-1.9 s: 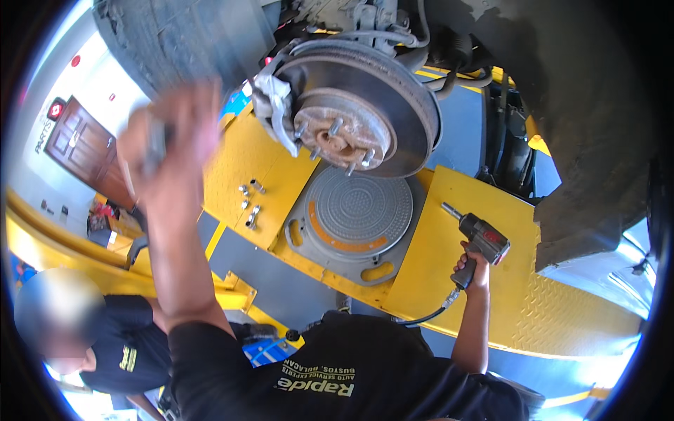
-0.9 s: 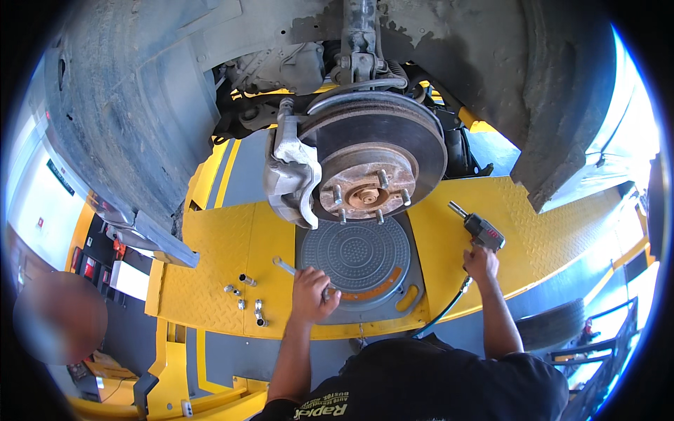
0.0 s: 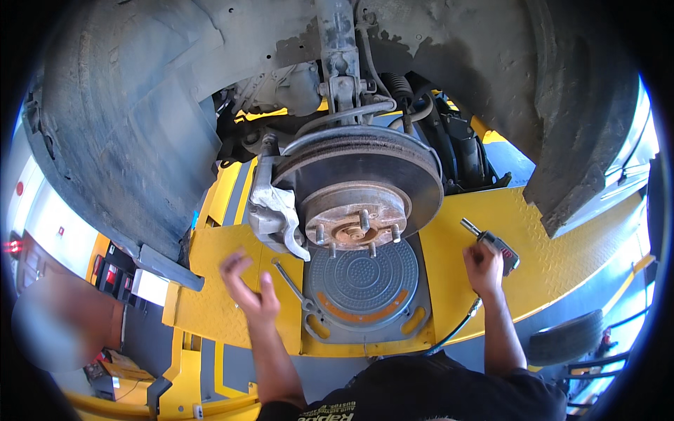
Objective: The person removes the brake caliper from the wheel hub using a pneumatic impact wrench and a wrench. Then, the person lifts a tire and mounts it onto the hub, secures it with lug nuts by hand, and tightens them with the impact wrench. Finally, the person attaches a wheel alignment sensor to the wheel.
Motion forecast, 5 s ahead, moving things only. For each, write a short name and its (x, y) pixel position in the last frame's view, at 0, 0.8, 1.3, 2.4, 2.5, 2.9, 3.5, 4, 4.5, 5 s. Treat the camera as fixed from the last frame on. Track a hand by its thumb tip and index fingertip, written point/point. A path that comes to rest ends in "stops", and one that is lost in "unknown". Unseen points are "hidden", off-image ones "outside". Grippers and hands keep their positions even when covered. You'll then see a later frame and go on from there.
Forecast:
left hand: (267, 273)/(248, 258) (269, 174)/(251, 151) (265, 188)/(243, 166) (283, 190)/(268, 162) (284, 180)/(268, 160) (292, 131)/(279, 132) (297, 118)/(279, 120) (335, 373)/(329, 371) (344, 393)/(338, 394) (329, 374)/(324, 372)
right hand: (468, 252)/(474, 254) (418, 136)/(429, 112) (409, 130)/(424, 111) (427, 134)/(438, 122) (427, 118)/(435, 112) (373, 102)/(393, 85) (388, 94)/(406, 80) (471, 361)/(473, 364) (425, 304)/(430, 301) (428, 308)/(432, 305)

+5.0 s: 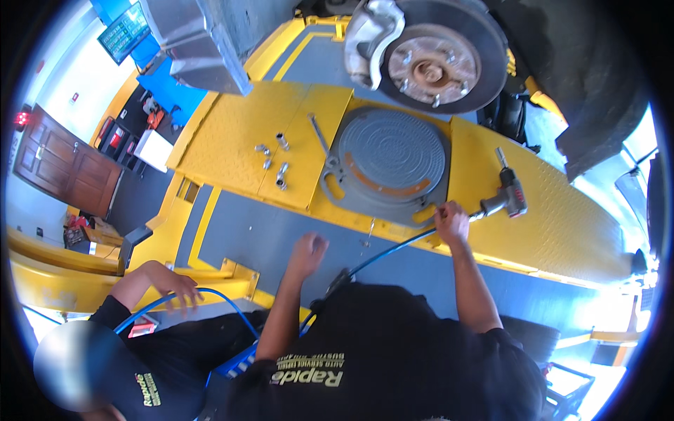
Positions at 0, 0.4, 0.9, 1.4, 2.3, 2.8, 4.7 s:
pneumatic impact wrench: (510, 194) (510, 194) (510, 197) (513, 193) (509, 195) (509, 196) (501, 182)
left hand: (327, 244)/(321, 241) (330, 154)/(320, 149) (413, 200)/(408, 186) (479, 224)/(472, 218) (394, 134)/(384, 134) (397, 175)/(387, 176) (293, 396)/(284, 403)
right hand: (438, 213)/(441, 212) (467, 232)/(477, 228) (482, 201)/(488, 201) (505, 197)/(501, 198) (502, 194)/(497, 191) (501, 194)/(496, 190) (488, 182)/(481, 180)

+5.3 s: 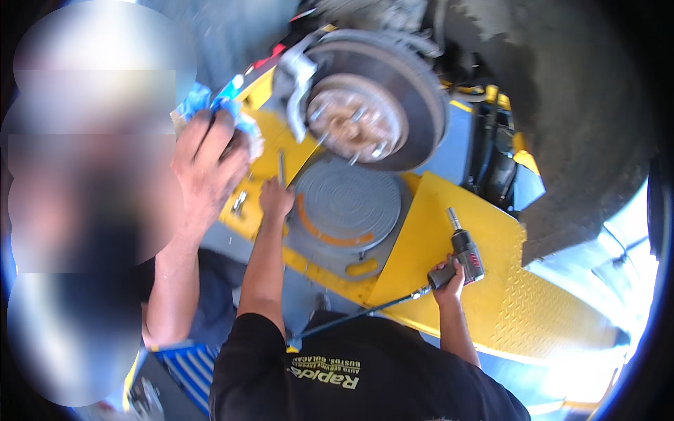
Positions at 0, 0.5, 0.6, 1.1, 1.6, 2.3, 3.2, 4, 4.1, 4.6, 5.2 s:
pneumatic impact wrench: (464, 258) (465, 259) (464, 259) (462, 257) (463, 247) (470, 247) (511, 110) (515, 126) (515, 130) (531, 139) (517, 135)
silver combination wrench: (282, 175) (304, 208) (310, 216) (343, 263) (429, 166) (432, 209) outside (586, 116) (587, 126) (596, 130) outside
left hand: (293, 191)/(278, 182) (287, 191)/(281, 186) (285, 203)/(281, 199) (327, 283)/(324, 279) (409, 180)/(397, 168) (333, 213)/(331, 206) outside (517, 150)/(519, 81) (512, 160)/(520, 86) (522, 165)/(528, 90) outside
right hand: (456, 260)/(451, 256) (455, 262)/(451, 257) (453, 261)/(450, 256) (449, 258)/(446, 255) (451, 244)/(449, 246) (450, 263)/(447, 246) (490, 128)/(473, 104) (534, 163)/(474, 123) (530, 162)/(481, 130) (545, 202)/(490, 154) (497, 158)/(478, 124)

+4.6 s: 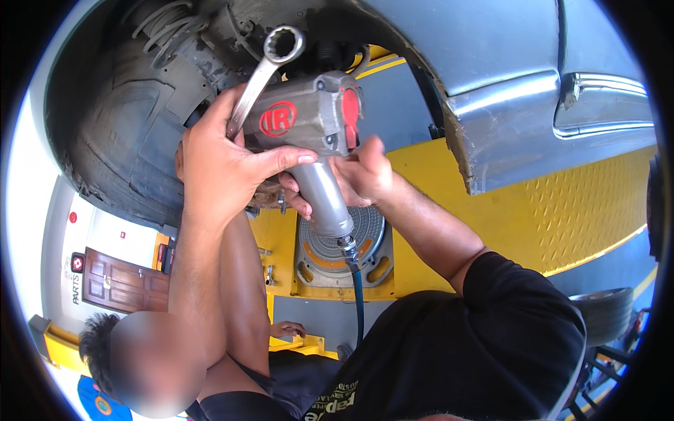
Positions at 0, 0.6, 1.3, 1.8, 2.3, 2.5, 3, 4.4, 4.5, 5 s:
pneumatic impact wrench: (301, 121) (354, 93) (326, 73) (329, 67) (337, 74) (328, 57) (322, 63) stops
silver combination wrench: (253, 92) (153, 149) (171, 116) (172, 126) (146, 139) (145, 137) hidden (149, 133) stops
left hand: (310, 149)/(271, 90) (174, 134)/(174, 133) (184, 113)/(184, 107) (185, 117)/(185, 107) (193, 117)/(188, 115) (195, 117)/(189, 114) unknown
right hand: (379, 142)/(281, 171) (343, 135)/(329, 114) (326, 107)/(309, 102) (329, 98)/(311, 96) (338, 105)/(319, 94) (333, 90)/(316, 86) (331, 96)/(312, 95) stops

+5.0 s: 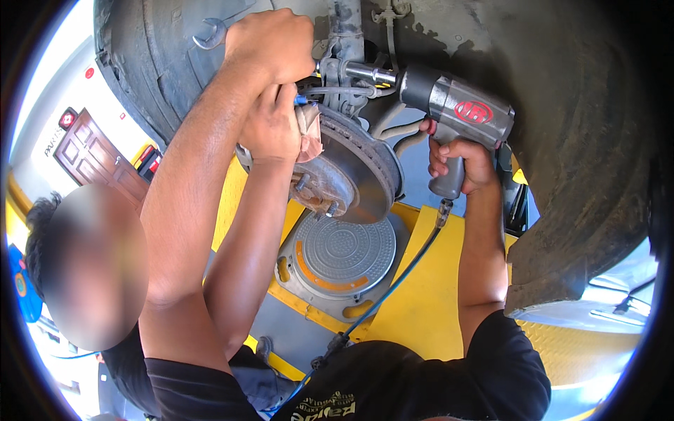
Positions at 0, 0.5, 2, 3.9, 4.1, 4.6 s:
pneumatic impact wrench: (462, 111) (463, 112) (449, 152) (460, 164) (461, 164) (457, 155)
silver combination wrench: (223, 37) (221, 35) (210, 32) (225, 44) (225, 42) (231, 36)
left hand: (287, 59)/(289, 47) (290, 57)/(287, 46) (268, 60)/(269, 55) (286, 104)/(284, 92) (287, 104)/(286, 91) (291, 100)/(290, 83)
right hand: (448, 150)/(428, 134) (449, 153)/(431, 133) (436, 194)/(416, 167) (443, 204)/(426, 180) (444, 203)/(432, 178) (453, 199)/(423, 181)

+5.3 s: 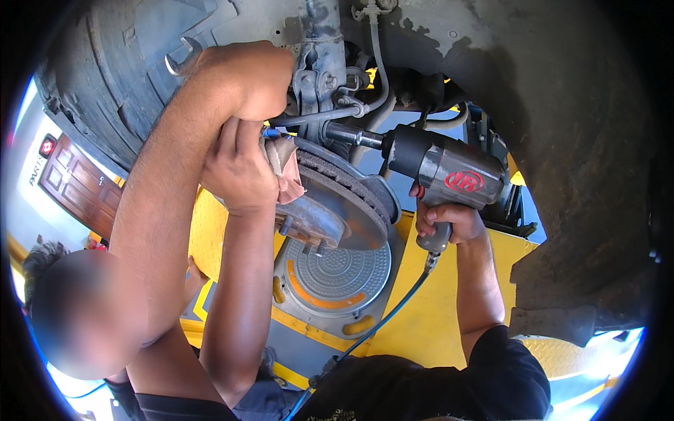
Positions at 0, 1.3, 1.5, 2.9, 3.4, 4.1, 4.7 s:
pneumatic impact wrench: (451, 172) (448, 176) (448, 172) (444, 167) (461, 191) (477, 291) (499, 309)
silver combination wrench: (185, 58) (197, 53) (201, 52) (196, 50) (192, 55) (345, 317) (446, 300)
left hand: (262, 129)/(254, 111) (274, 137)/(258, 113) (264, 132)/(254, 112) (267, 96)/(263, 88) (257, 94)/(251, 95) (335, 324)/(331, 323) (437, 312)/(437, 304)
right hand: (434, 220)/(416, 193) (433, 221)/(417, 196) (435, 218)/(420, 193) (429, 215)/(413, 191) (448, 229)/(427, 194) (461, 309)/(458, 295) (486, 317)/(483, 305)

